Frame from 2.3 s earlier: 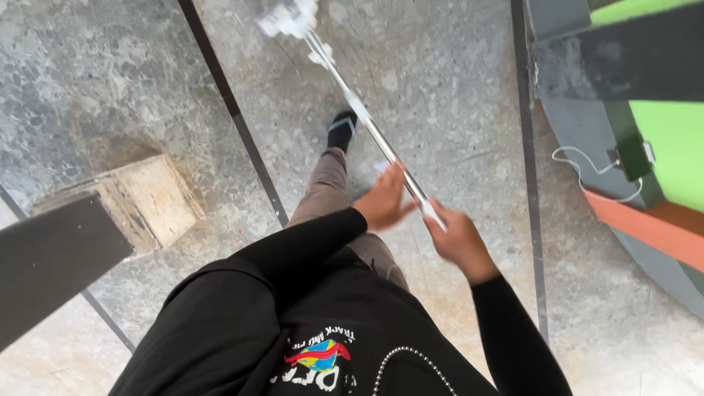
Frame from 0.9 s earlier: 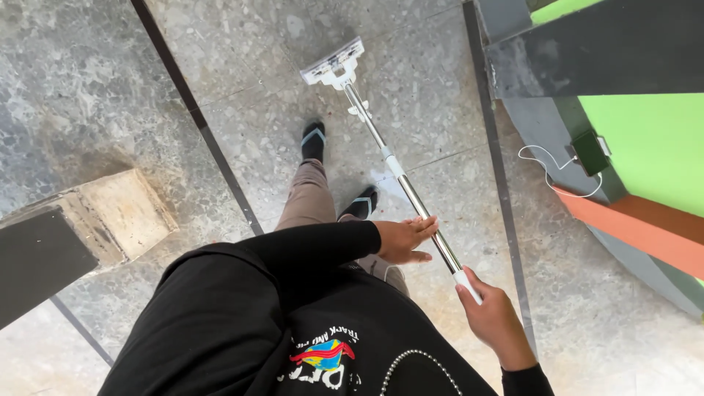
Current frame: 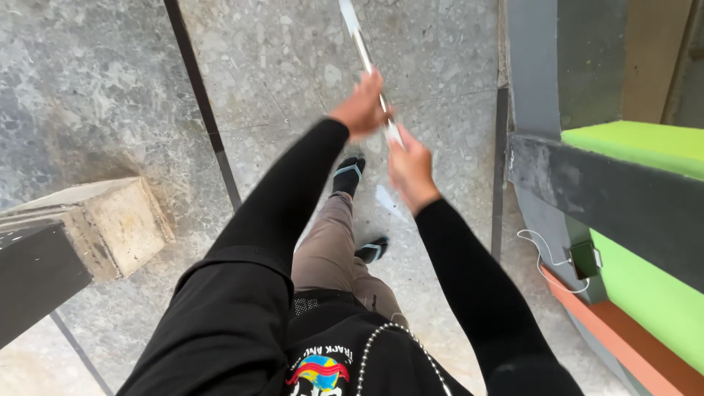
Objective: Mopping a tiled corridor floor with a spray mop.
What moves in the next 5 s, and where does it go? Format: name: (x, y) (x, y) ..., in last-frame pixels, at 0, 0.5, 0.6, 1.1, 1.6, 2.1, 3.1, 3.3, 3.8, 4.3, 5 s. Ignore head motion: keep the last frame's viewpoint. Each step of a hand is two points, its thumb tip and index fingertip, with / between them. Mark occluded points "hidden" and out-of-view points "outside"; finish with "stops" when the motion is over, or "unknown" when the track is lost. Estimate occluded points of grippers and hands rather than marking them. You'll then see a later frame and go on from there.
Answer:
white mop with metal handle: (351, 19) (430, 217) (437, 247) (426, 144) outside (482, 205) outside (450, 29) (479, 224) (496, 79) (501, 213)
left hand: (392, 113)/(377, 73) (439, 319)/(449, 285) (444, 348)/(457, 315) (453, 245)/(443, 212) (436, 88)/(418, 51) (479, 299)/(486, 263) (462, 88)/(439, 48) (462, 140)/(456, 94) (486, 331)/(495, 298) (465, 188)/(480, 143) (464, 298)/(496, 275)
right hand: (391, 140)/(391, 122) (459, 359)/(461, 339) (466, 387)/(468, 367) (454, 265)/(458, 245) (446, 107)/(448, 94) (498, 331)/(503, 314) (472, 110)/(473, 101) (484, 157)/(487, 145) (491, 365)/(496, 349) (498, 214)/(495, 197) (503, 354)/(499, 333)

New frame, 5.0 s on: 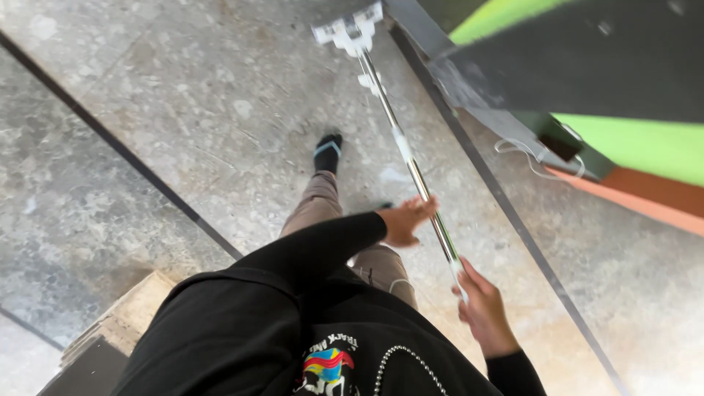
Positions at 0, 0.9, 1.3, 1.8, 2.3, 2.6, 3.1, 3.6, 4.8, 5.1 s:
white mop with metal handle: (403, 146) (294, 21) outside (329, 166) (352, 201) (274, 121) outside (367, 169) (299, 28) (398, 165)
left hand: (417, 241)/(437, 205) (340, 106)/(336, 72) (258, 38)/outside (371, 247)/(382, 210) (397, 281)/(403, 243) (339, 205)/(321, 167) (287, 79)/(269, 48) (405, 272)/(419, 236) (346, 128)/(342, 94) (411, 257)/(435, 236)
right hand: (460, 276)/(458, 258) (356, 132)/(364, 117) (259, 46)/(265, 36) (413, 268)/(416, 253) (443, 311)/(441, 291) (355, 225)/(354, 210) (286, 86)/(285, 83) (442, 294)/(439, 276) (364, 141)/(363, 130) (447, 286)/(444, 274)

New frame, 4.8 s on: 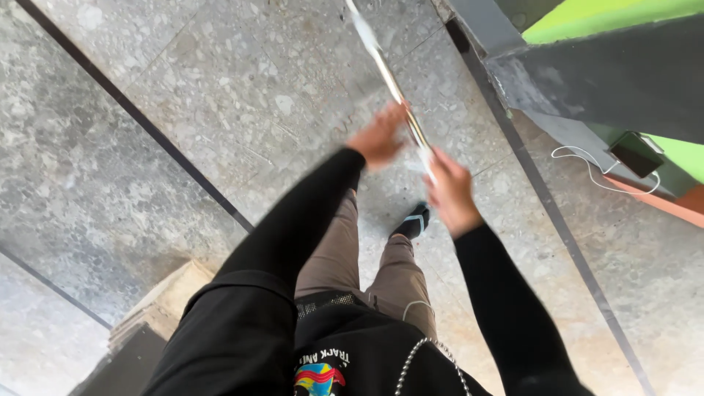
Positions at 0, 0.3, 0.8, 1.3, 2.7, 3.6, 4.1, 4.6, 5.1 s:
white mop with metal handle: (366, 33) (461, 184) (471, 211) (353, 151) (376, 265) (150, 82) (240, 216) (308, 297) (138, 166)
left hand: (408, 142)/(404, 105) (468, 284)/(497, 263) (533, 300)/(519, 287) (411, 232)/(412, 207) (409, 355)/(438, 337) (209, 114)/(195, 93) (287, 293)/(293, 269) (329, 392)/(346, 369) (217, 210)/(207, 189)
right hand: (432, 161)/(429, 147) (512, 322)/(506, 306) (542, 365)/(552, 344) (429, 275)/(433, 245) (454, 392)/(457, 363) (196, 148)/(202, 131) (294, 321)/(302, 299) outside/(370, 395) (199, 244)/(204, 226)

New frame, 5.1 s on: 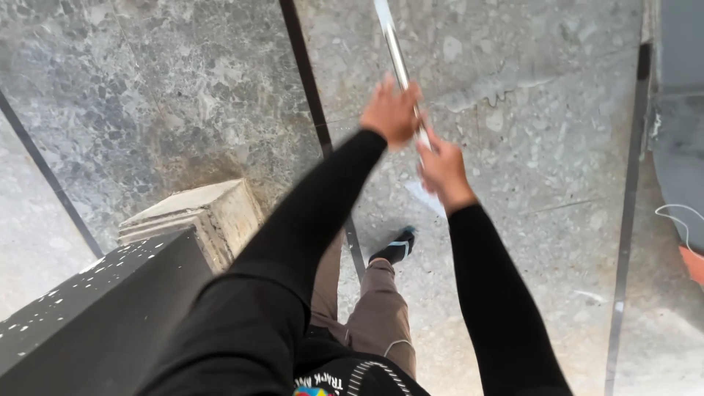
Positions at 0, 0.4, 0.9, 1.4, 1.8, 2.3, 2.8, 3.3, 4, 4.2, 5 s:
white mop with metal handle: (384, 14) (337, 37) (387, 302) (365, 257) (302, 132) (366, 223) (379, 268) (386, 394) (393, 388) (390, 347) outside
left hand: (422, 116)/(417, 87) (378, 153)/(374, 122) outside/(408, 385) (386, 352)/(390, 312) (339, 210)/(332, 189) (400, 347)/(404, 346) (412, 354)/(419, 353) outside outside outside outside
right hand: (418, 143)/(419, 126) (375, 175)/(380, 165) outside (392, 382)/(396, 357) (339, 248)/(343, 223) (411, 361)/(411, 329) (423, 334)/(392, 316) outside outside (414, 392)/(397, 376) outside

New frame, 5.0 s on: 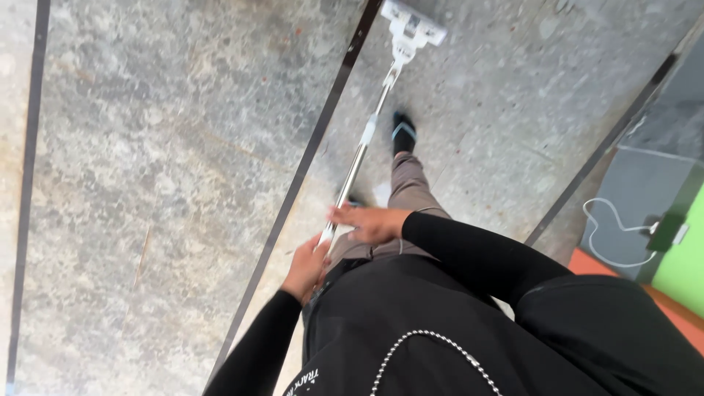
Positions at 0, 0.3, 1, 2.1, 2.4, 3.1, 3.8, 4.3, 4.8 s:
white mop with metal handle: (368, 132) (342, 191) outside (408, 218) (459, 121) (565, 9) (453, 240) (593, 30) (600, 61)
left hand: (327, 242)/(332, 233) (304, 309)/(307, 295) (479, 23)/(474, 21) (378, 337)/(374, 321) (426, 230)/(421, 215) (525, 118)/(518, 106) (431, 358)/(425, 340) (552, 139)/(542, 127) (556, 170)/(547, 156)
right hand: (352, 233)/(329, 212) (333, 291)/(307, 282) (469, 24)/(463, 18) (394, 308)/(373, 297) (433, 211)/(420, 196) (523, 99)/(518, 83) (444, 327)/(421, 310) (555, 106)/(546, 95) (564, 140)/(559, 121)

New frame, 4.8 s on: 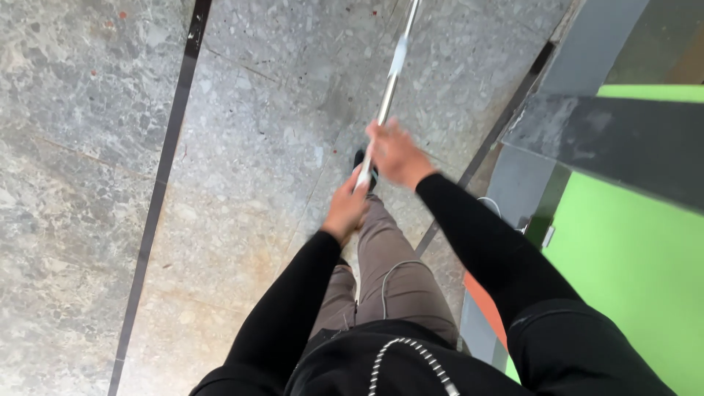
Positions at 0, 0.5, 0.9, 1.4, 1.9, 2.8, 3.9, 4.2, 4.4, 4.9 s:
white mop with metal handle: (398, 57) (317, 278) (380, 195) (470, 88) (386, 256) (505, 111) (419, 296) (510, 196) (541, 178) (439, 274)
left hand: (364, 184)/(364, 167) outside (347, 321)/(345, 299) (460, 146)/(453, 132) (342, 368)/(342, 344) (482, 182)/(474, 165) outside/(377, 388) (468, 283)/(464, 266) (511, 232)/(503, 215) (394, 360)/(391, 339)
right hand: (371, 150)/(371, 126) (297, 372)/(284, 349) (344, 299)/(343, 260) (454, 133)/(441, 124) (359, 342)/(344, 319) (476, 157)/(468, 148) (393, 377)/(381, 358) (477, 262)/(472, 242) (516, 219)/(516, 198) (403, 331)/(398, 314)

